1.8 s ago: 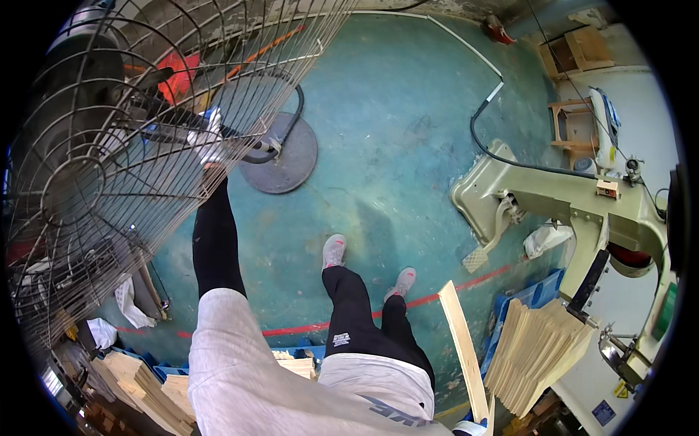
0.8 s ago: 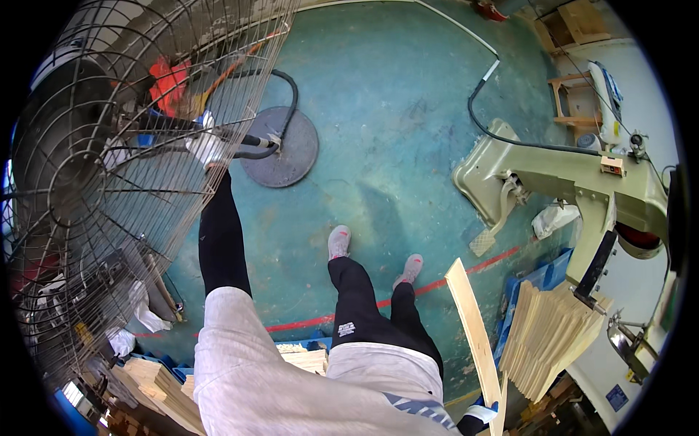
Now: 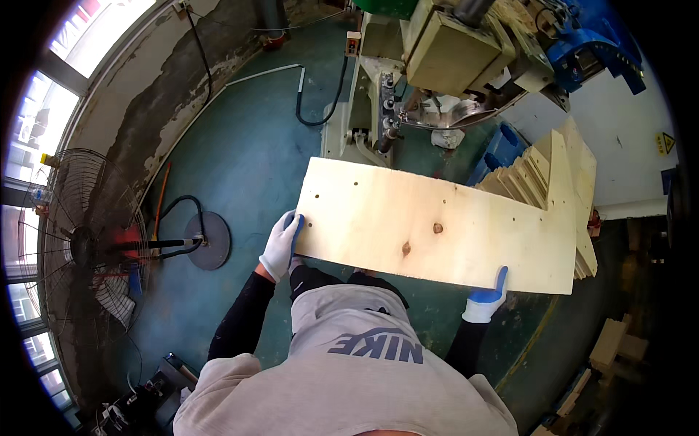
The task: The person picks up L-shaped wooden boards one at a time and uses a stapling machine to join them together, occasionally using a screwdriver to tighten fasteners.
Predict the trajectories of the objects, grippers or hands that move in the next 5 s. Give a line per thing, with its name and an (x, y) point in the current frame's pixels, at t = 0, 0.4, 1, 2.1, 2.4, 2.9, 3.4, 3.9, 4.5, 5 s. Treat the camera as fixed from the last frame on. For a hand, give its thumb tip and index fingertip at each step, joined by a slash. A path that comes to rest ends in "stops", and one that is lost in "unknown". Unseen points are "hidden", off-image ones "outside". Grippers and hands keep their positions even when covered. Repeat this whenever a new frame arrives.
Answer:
L-shaped plywood board: (448, 231) (461, 197) (468, 177) (472, 178) (470, 180) (481, 184) (490, 177) (489, 189) (489, 196) (491, 190)
left hand: (299, 216)/(307, 212) (319, 176)/(322, 168) (338, 150)/(331, 130) (342, 158)/(336, 135) (336, 154)/(333, 130) (349, 157)/(346, 143) (362, 138)/(360, 126) (368, 141)/(364, 133) (357, 144)/(355, 157) (370, 122)/(367, 140)
right hand: (505, 269)/(498, 254) (512, 236)/(506, 223) (517, 218)/(510, 208) (522, 215)/(515, 204) (525, 213)/(514, 201) (531, 224)/(522, 210) (536, 217)/(527, 206) (535, 240)/(527, 227) (529, 249)/(521, 236) (529, 245)/(523, 232)

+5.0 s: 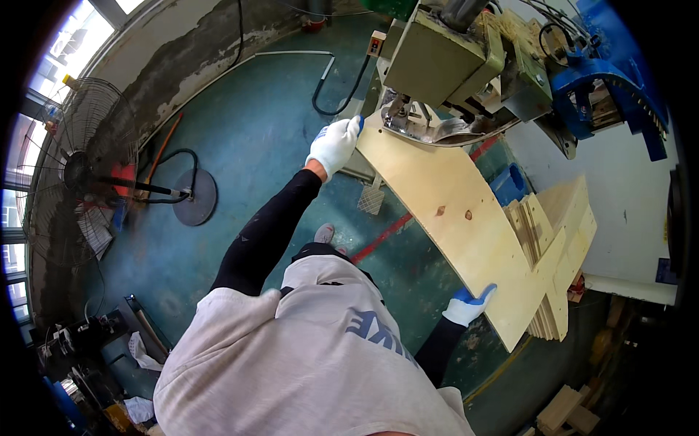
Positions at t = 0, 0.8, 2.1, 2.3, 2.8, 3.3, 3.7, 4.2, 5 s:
L-shaped plywood board: (467, 218) (470, 218) (386, 181) (391, 161) (394, 170) (389, 169) (390, 164) (332, 147) (337, 137)
left hand: (359, 117)/(354, 134) (363, 112)/(359, 127) (237, 110)/(241, 103) (252, 97)/(252, 83) (258, 106)/(257, 91) (261, 93)/(261, 77) (220, 119)/(245, 107) (238, 127)/(248, 118) (251, 110)/(262, 105)

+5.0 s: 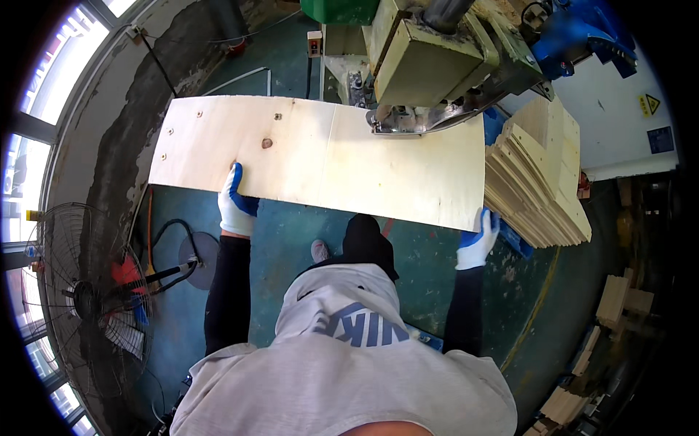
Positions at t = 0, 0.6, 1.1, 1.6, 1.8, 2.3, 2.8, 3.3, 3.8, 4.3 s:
L-shaped plywood board: (333, 158) (334, 156) (322, 246) (297, 236) (294, 231) (290, 238) (294, 234) (285, 229) stops
left hand: (236, 166)/(242, 155) (260, 198)/(261, 189) (221, 311)/(219, 292) (216, 289)/(213, 275) (216, 283)/(209, 273) (216, 281)/(203, 273) (220, 286)/(212, 270) (264, 262)/(262, 246) (275, 264)/(268, 249) (275, 265)/(264, 252)
right hand: (487, 209)/(485, 198) (476, 153)/(477, 138) (442, 178)/(436, 159) (410, 158)/(404, 139) (411, 158)/(402, 147) (406, 162)/(397, 154) (405, 164)/(398, 161) (425, 153)/(422, 149) (592, 38)/(577, 34) (595, 35)/(583, 37)

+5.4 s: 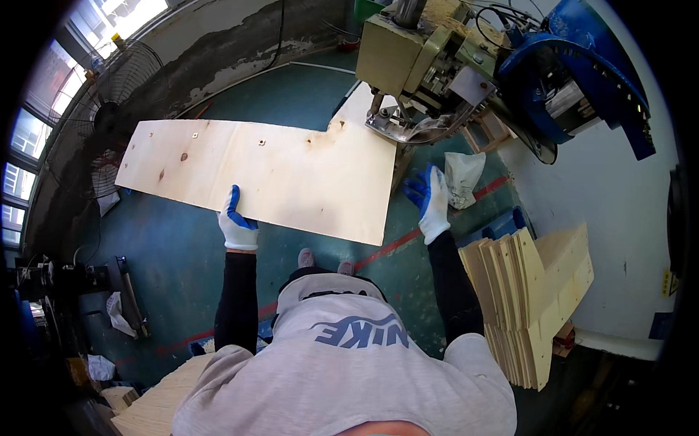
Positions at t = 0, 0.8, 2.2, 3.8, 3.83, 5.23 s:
L-shaped plywood board: (262, 177) (202, 231) (218, 212) (213, 202) (213, 202) (208, 196)
left hand: (232, 189)/(230, 180) (157, 234)/(159, 225) (168, 212)/(169, 204) (164, 196)/(169, 189) (164, 197)/(169, 190) (174, 187)/(174, 182)
right hand: (436, 168)/(428, 163) (330, 190)/(317, 187) (342, 173)/(333, 173) (332, 182)/(330, 175) (331, 182)/(330, 176) (336, 172)/(334, 166)

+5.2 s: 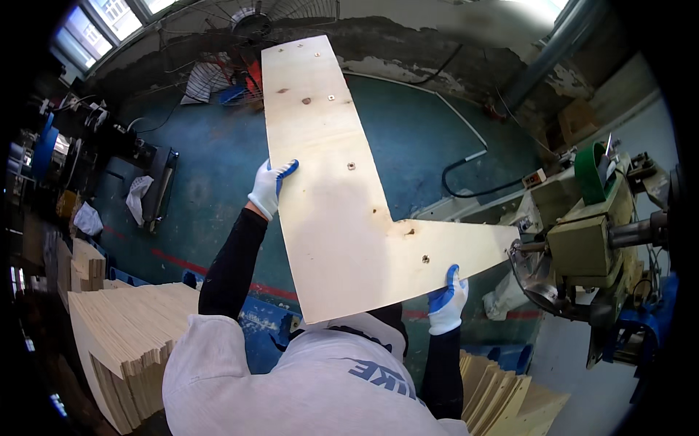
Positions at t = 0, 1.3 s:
L-shaped plywood board: (330, 202) outside
left hand: (295, 163)/(295, 156) (488, 401)/(492, 391)
right hand: (458, 266)/(455, 255) outside

